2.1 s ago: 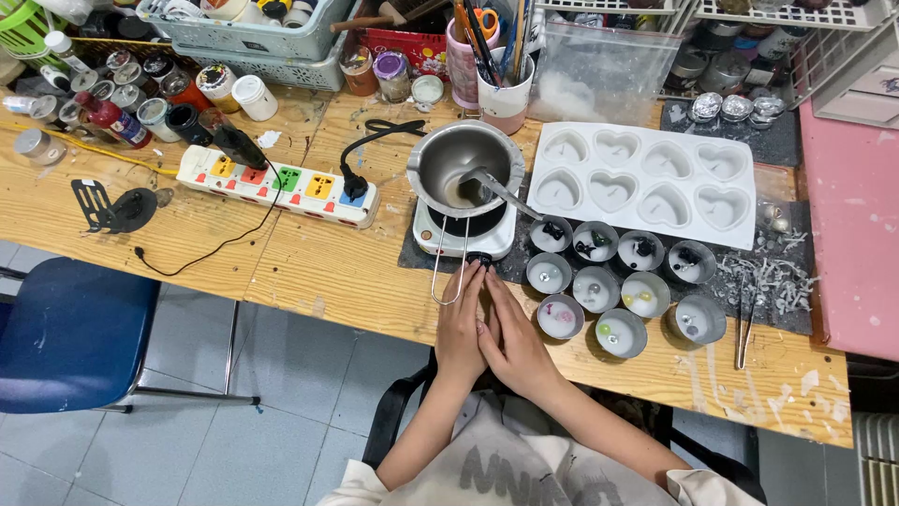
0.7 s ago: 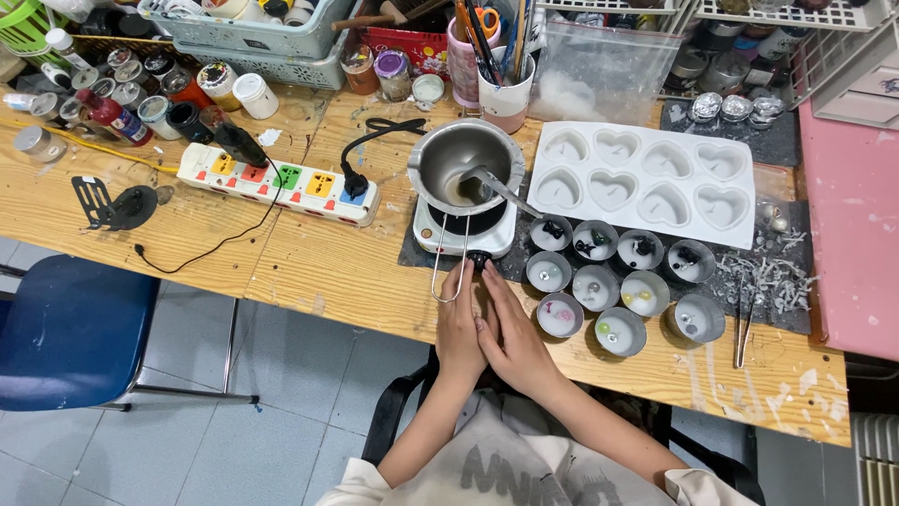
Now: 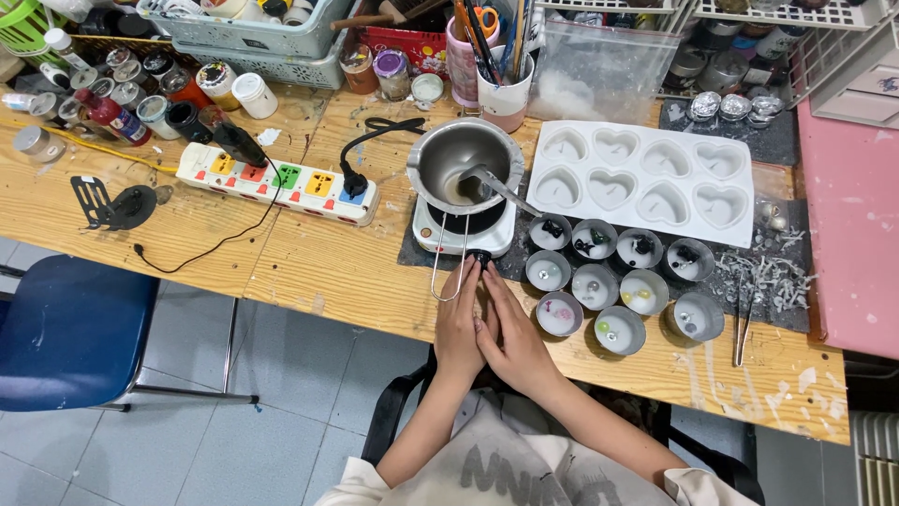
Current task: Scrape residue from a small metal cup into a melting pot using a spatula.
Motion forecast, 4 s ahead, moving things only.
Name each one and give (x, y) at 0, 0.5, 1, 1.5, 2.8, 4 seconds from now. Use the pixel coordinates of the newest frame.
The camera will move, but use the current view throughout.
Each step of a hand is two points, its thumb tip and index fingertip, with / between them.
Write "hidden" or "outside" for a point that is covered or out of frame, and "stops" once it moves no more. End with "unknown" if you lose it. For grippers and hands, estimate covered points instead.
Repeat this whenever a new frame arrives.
metal spoon: (503, 190) (503, 190) (510, 188) (516, 162) (801, 262) (800, 312)
left hand: (488, 305)/(476, 263) (489, 305)/(474, 262) (477, 308)/(421, 251) (448, 290)/(449, 263) (625, 308)/(629, 289) (646, 266)/(651, 230)
right hand: (479, 325)/(487, 272) (479, 325)/(487, 273) (526, 214)/(528, 179) (549, 156)/(548, 149) (853, 298)/(861, 305) (777, 363)/(785, 358)

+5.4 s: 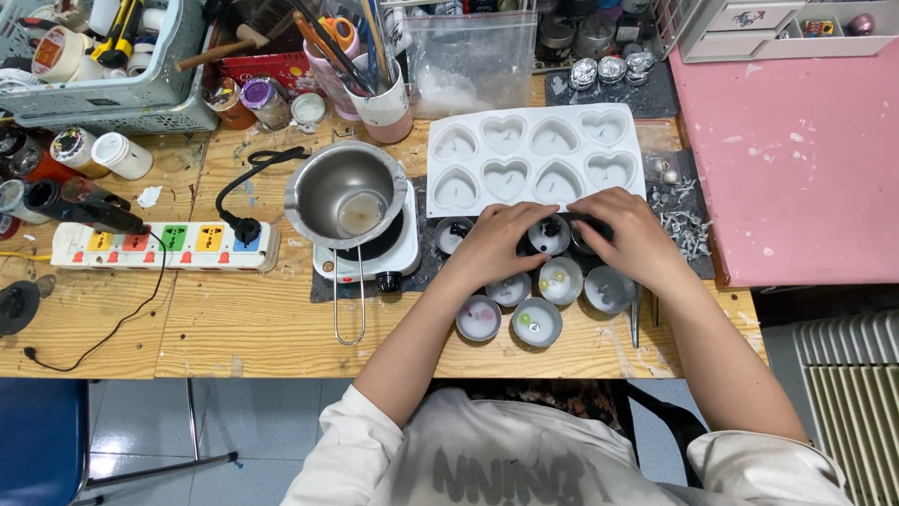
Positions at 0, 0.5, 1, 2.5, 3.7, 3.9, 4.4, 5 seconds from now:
small metal cup with wax: (548, 235) (541, 226) (539, 208) (546, 214) (542, 215) (543, 215) (547, 220) (553, 222)
small black ornament: (551, 228) (544, 217) (540, 197) (600, 178) (657, 180) stops
left hand: (546, 263)/(557, 206) (544, 252)/(542, 198) (547, 237)/(537, 178) (563, 245)/(543, 182) (561, 246)/(540, 185) (561, 246)/(545, 187) (550, 248)/(549, 195) (548, 251)/(555, 196)
right hand: (577, 228)/(574, 207) (576, 260)/(570, 221) (578, 254)/(564, 239) (615, 188)/(623, 173) (662, 202)/(667, 195) (636, 181)/(649, 177) (548, 232)/(554, 219) (546, 233)/(555, 220)

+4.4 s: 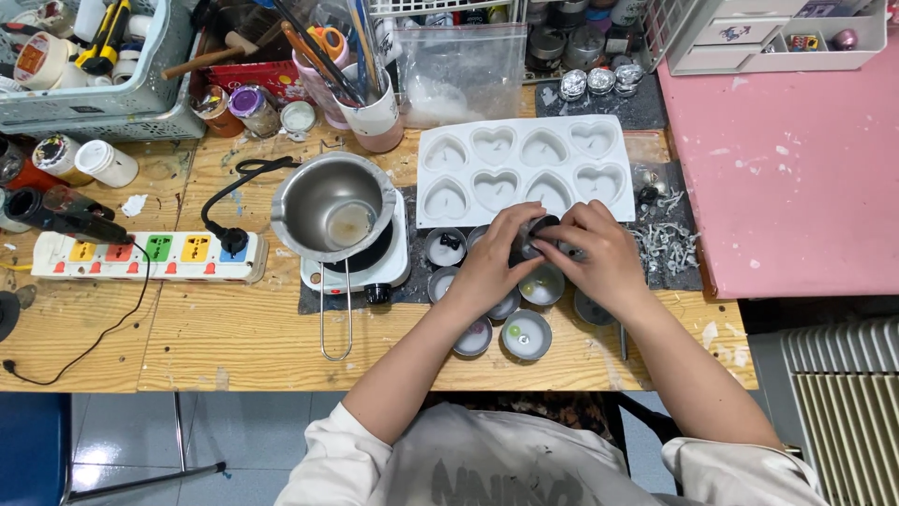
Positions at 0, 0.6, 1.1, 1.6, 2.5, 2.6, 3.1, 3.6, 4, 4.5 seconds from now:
metal spoon: (624, 332) (624, 332) (624, 332) (624, 332) (649, 284) (652, 280) (627, 249) (530, 229) (489, 228) (491, 233)
small metal cup with wax: (538, 236) (544, 238) (523, 222) (507, 226) (507, 226) (508, 226) (507, 225) (504, 210) (487, 226) (483, 231)
left hand: (542, 264)/(540, 212) (539, 267)/(546, 212) (540, 249)/(520, 194) (505, 217)/(509, 202) (510, 218)/(509, 203) (510, 217)/(509, 203) (499, 214)/(508, 201) (472, 208)/(495, 183) (450, 204)/(487, 204) (450, 205)/(485, 208)
right hand: (539, 249)/(545, 235) (538, 249)/(546, 236) (675, 200)/(678, 190) (632, 246)/(657, 256) (649, 272)/(665, 267) (654, 267)/(669, 265) (638, 222)/(633, 202) (541, 230)/(550, 221) (533, 241)/(525, 227) (524, 247)/(521, 240)

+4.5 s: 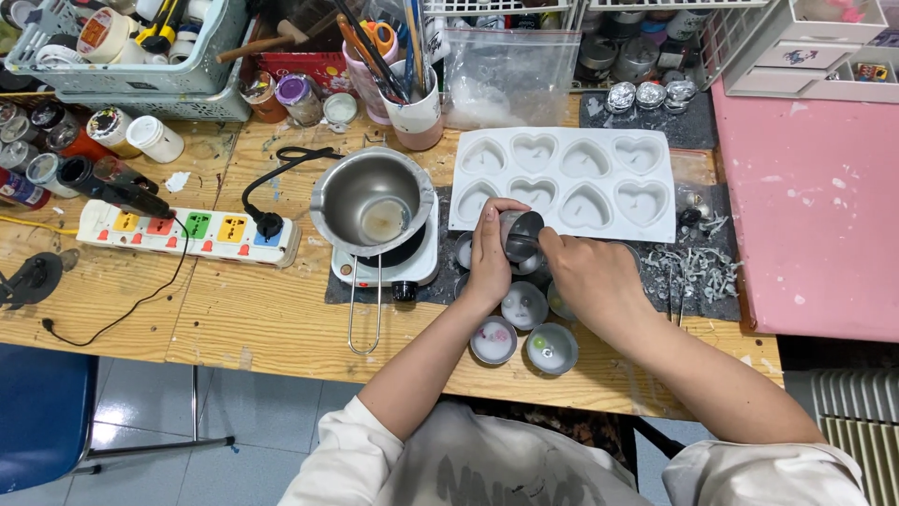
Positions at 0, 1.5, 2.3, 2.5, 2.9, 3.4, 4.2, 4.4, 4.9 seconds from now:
metal spoon: (534, 239) (538, 230) (529, 242) (530, 240) (535, 248) (548, 245) (561, 232) (556, 234) (554, 235)
small metal cup with wax: (520, 236) (525, 243) (521, 245) (521, 243) (519, 248) (528, 247) (522, 238) (523, 238) (538, 244)
left hand: (490, 208)/(523, 213) (492, 208)/(534, 223) (495, 211)/(527, 231) (493, 211)/(525, 231) (499, 228)/(524, 224) (516, 237)/(532, 221) (489, 208)/(529, 215) (492, 208)/(533, 216) (508, 221)/(541, 224)
right hand: (561, 256)/(558, 248) (567, 248)/(559, 238) (556, 264)/(549, 253) (557, 264)/(550, 255) (539, 262)/(549, 257) (545, 250)/(546, 248) (557, 238)/(576, 240) (557, 243)/(582, 244) (563, 248)/(580, 253)

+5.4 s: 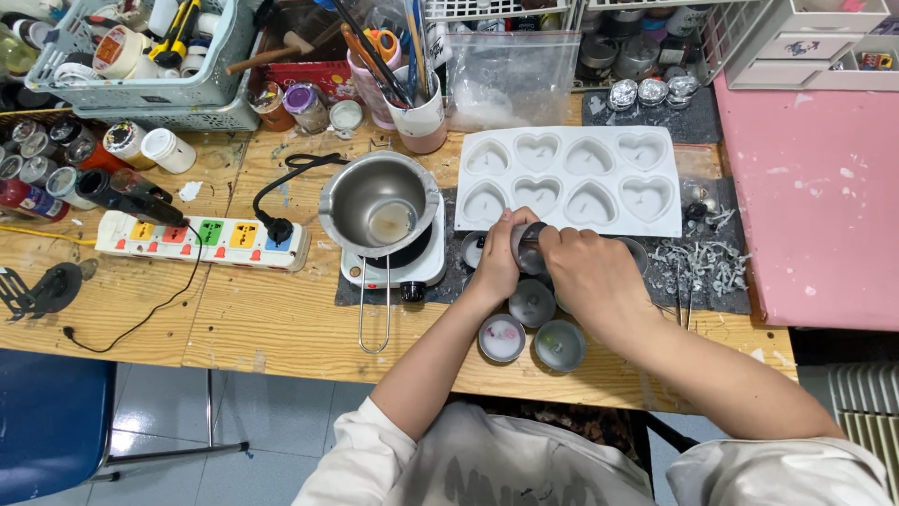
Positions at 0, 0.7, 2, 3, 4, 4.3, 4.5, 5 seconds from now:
metal spoon: (538, 235) (528, 238) (494, 162) (449, 150) (511, 221) (506, 220) (502, 220) (503, 231)
small metal cup with wax: (530, 247) (522, 244) (522, 226) (506, 218) (511, 223) (509, 223) (506, 223) (495, 233)
left hand: (505, 209)/(536, 240) (502, 215)/(526, 225) (486, 201)/(522, 218) (479, 198)/(509, 204) (477, 197)/(515, 212) (474, 203)/(511, 209) (470, 206)/(510, 211) (460, 218)/(502, 212)
right hand: (564, 259)/(561, 251) (558, 264)/(552, 254) (430, 171)/(465, 169) (441, 166)/(456, 144) (552, 230)/(551, 228) (545, 230)/(535, 215) (542, 231)/(532, 223) (540, 243)/(534, 235)

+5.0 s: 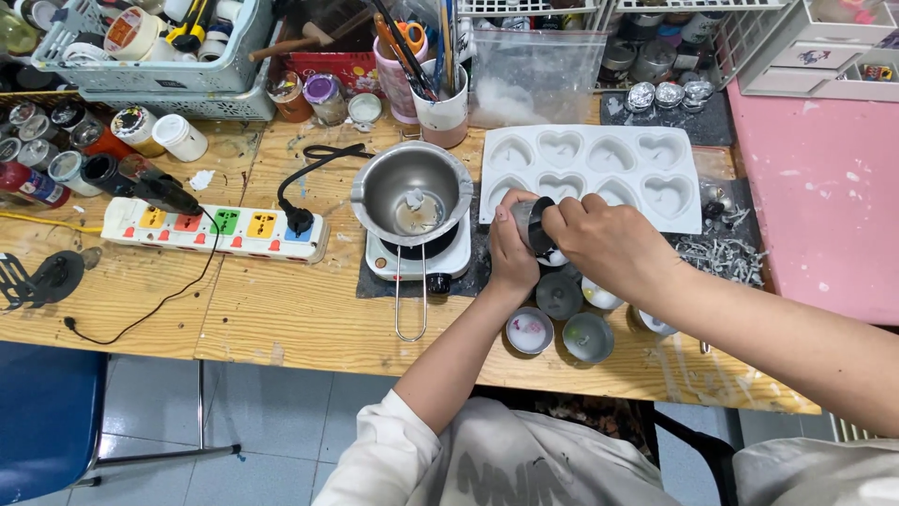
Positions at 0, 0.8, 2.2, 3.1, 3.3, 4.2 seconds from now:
metal spoon: (544, 222) (576, 224) (518, 153) (545, 214) (539, 213) (546, 223)
small metal cup with wax: (534, 225) (554, 226) (537, 218) (535, 217) (532, 215) (542, 226)
left hand: (501, 208)/(539, 205) (541, 218)/(555, 199) (511, 194)/(545, 216) (493, 199)/(536, 192) (491, 200)/(536, 191) (524, 196)/(561, 212)
right hand: (581, 234)/(576, 226) (571, 228)/(581, 234) (435, 176)/(467, 144) (583, 223)/(584, 217) (580, 225)/(578, 219) (578, 234)/(576, 225)

